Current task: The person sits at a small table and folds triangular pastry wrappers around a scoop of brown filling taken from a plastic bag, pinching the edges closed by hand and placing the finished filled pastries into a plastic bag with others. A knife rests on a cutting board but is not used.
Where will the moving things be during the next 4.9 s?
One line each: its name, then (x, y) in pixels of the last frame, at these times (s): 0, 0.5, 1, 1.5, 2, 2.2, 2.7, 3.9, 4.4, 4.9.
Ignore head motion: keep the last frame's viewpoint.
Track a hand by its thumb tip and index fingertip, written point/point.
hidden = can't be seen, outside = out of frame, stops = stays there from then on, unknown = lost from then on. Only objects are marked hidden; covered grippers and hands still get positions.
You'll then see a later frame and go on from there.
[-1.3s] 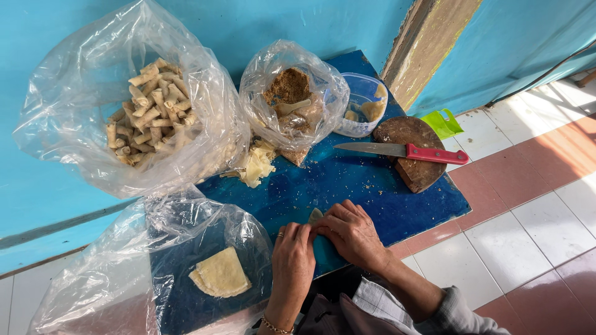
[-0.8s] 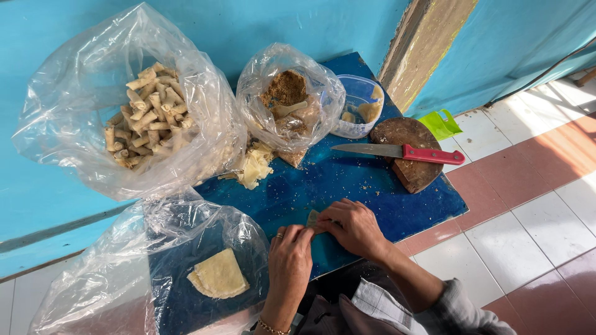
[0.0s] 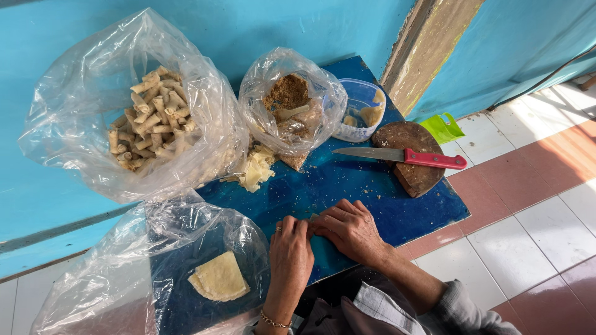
small rolled filled pastry: (310, 226) (310, 223) (310, 216) (252, 200) hidden hidden hidden hidden hidden hidden
triangular pastry wrapper: (222, 276) (222, 276) (222, 276) (222, 276) (216, 269) (223, 265) (220, 255) (299, 283) (210, 258) (211, 241)
left hand: (307, 235)/(307, 223) (310, 233)/(308, 218) (306, 227)/(304, 213) (245, 263)/(251, 262) (211, 282)/(205, 273) (215, 278)/(206, 269) (225, 264)/(233, 262) (310, 295)/(306, 290) (207, 272)/(197, 259) (214, 245)/(202, 237)
right hand: (316, 233)/(314, 224) (318, 228)/(314, 218) (317, 223)/(312, 208) (269, 204)/(249, 189) (226, 283)/(222, 262) (236, 268)/(234, 262) (238, 264)/(234, 258) (321, 290)/(315, 285) (233, 268)/(224, 262) (229, 238)/(224, 234)

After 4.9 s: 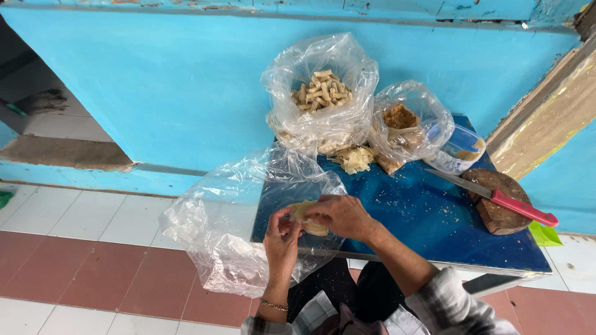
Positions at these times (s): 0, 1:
right hand: (314, 217)/(310, 213) (303, 211)/(301, 207)

